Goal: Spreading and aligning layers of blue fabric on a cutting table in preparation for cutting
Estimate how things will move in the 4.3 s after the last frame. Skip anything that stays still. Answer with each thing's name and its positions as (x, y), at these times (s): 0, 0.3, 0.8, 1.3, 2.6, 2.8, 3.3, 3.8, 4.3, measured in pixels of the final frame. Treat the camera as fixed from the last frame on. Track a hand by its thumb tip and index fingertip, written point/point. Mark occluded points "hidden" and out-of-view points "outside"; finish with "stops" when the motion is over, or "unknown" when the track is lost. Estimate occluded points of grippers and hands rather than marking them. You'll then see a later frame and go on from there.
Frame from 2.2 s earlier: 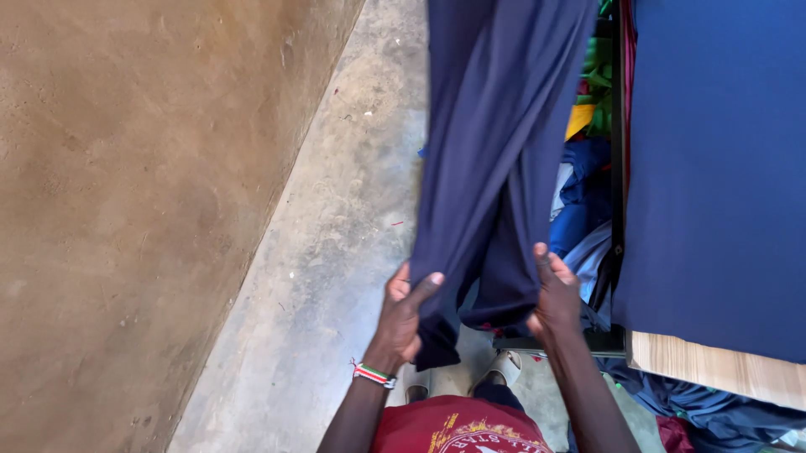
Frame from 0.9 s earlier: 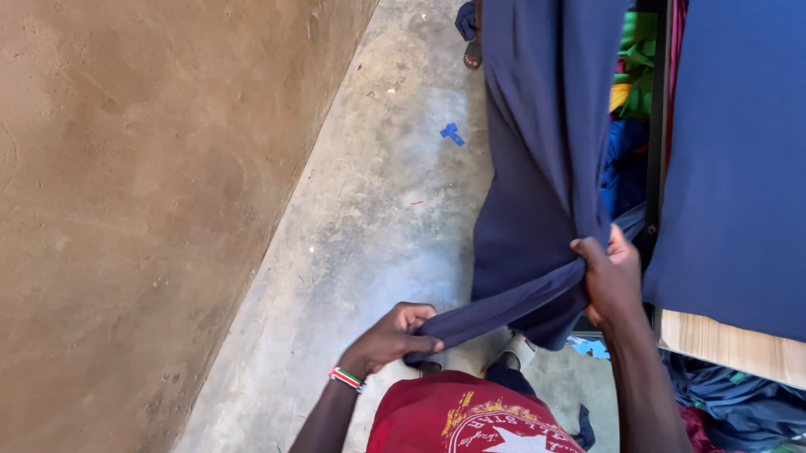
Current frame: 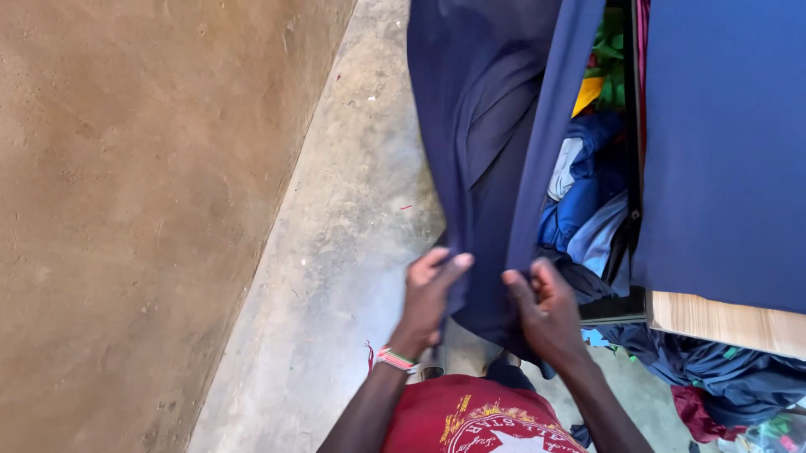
navy blue fabric sheet: (494, 145) (488, 126) (499, 121) (515, 147) (489, 144) (488, 144) (495, 139) (502, 139) (492, 136)
left hand: (470, 261)/(463, 258) (493, 232)/(486, 231) (483, 221)/(477, 223) (509, 240)/(503, 243) (497, 255)/(491, 258) (492, 257)/(491, 258) (497, 259)/(499, 263) (489, 255)/(495, 261) (496, 247)/(496, 254)
right hand: (512, 276)/(522, 289) (503, 300)/(505, 300) (537, 262)/(545, 254) (514, 263)/(523, 253) (501, 271)/(510, 266) (501, 274)/(506, 263) (499, 276)/(504, 270) (493, 277)/(497, 270) (517, 268)/(514, 265)

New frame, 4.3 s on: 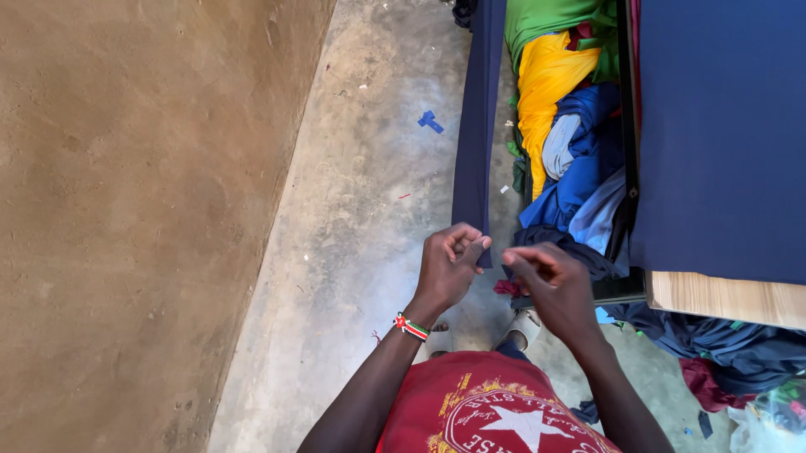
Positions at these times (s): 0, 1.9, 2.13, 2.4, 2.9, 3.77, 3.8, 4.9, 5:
navy blue fabric sheet: (476, 126) hidden outside outside (395, 7) outside outside outside outside
right hand: (508, 261)/(505, 258) (466, 150)/(479, 160) (473, 123)/(459, 142) (449, 130)/(445, 136) (635, 118)/(642, 138) outside outside outside outside

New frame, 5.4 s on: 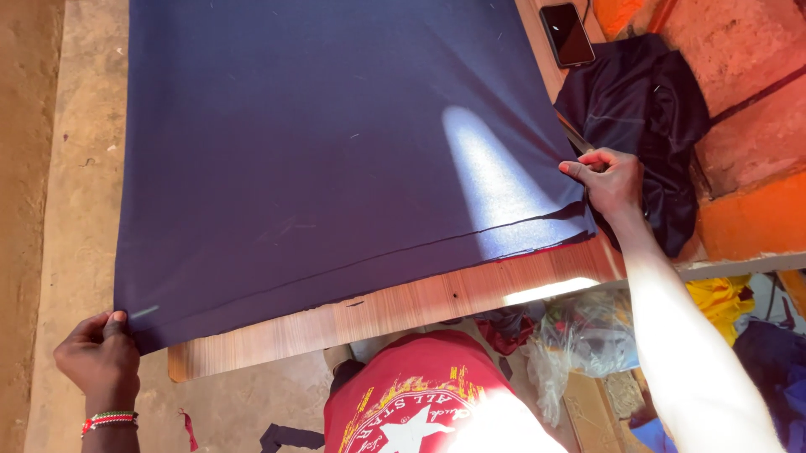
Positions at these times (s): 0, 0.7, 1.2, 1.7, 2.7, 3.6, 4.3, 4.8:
navy blue fabric sheet: (334, 132) (331, 145) (342, 162) (343, 165) (347, 168) (345, 175) (282, 123) (282, 123)
left hand: (119, 312)/(118, 314) (116, 319)/(116, 320) (118, 331)/(121, 333) (115, 333)/(117, 340) (120, 338)/(120, 343) (106, 349)/(112, 334) (228, 233)/(181, 213) (229, 237)/(187, 208)
right hand: (561, 163)/(578, 162) (569, 176)/(585, 184) (581, 188)/(591, 197) (579, 193)/(590, 203) (581, 202)/(590, 211) (576, 203)/(587, 208) unknown

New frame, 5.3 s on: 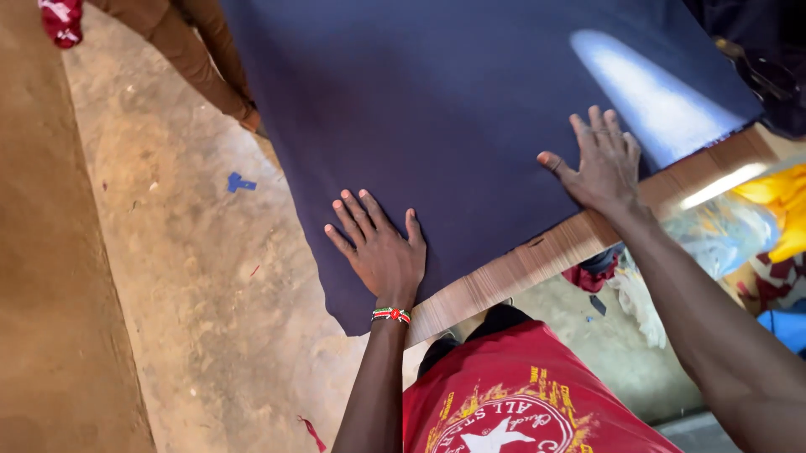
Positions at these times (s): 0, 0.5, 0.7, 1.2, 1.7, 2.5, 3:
left hand: (411, 211)/(363, 192) (446, 196)/(395, 165) (475, 185)/(424, 151) (474, 188)/(425, 149) (472, 187)/(424, 144) stops
right hand: (544, 156)/(577, 115) (581, 155)/(623, 120) (583, 153)/(624, 118) (584, 145)/(621, 121) (629, 109)/(684, 90) (651, 95)/(717, 67) (674, 98)/(768, 97)

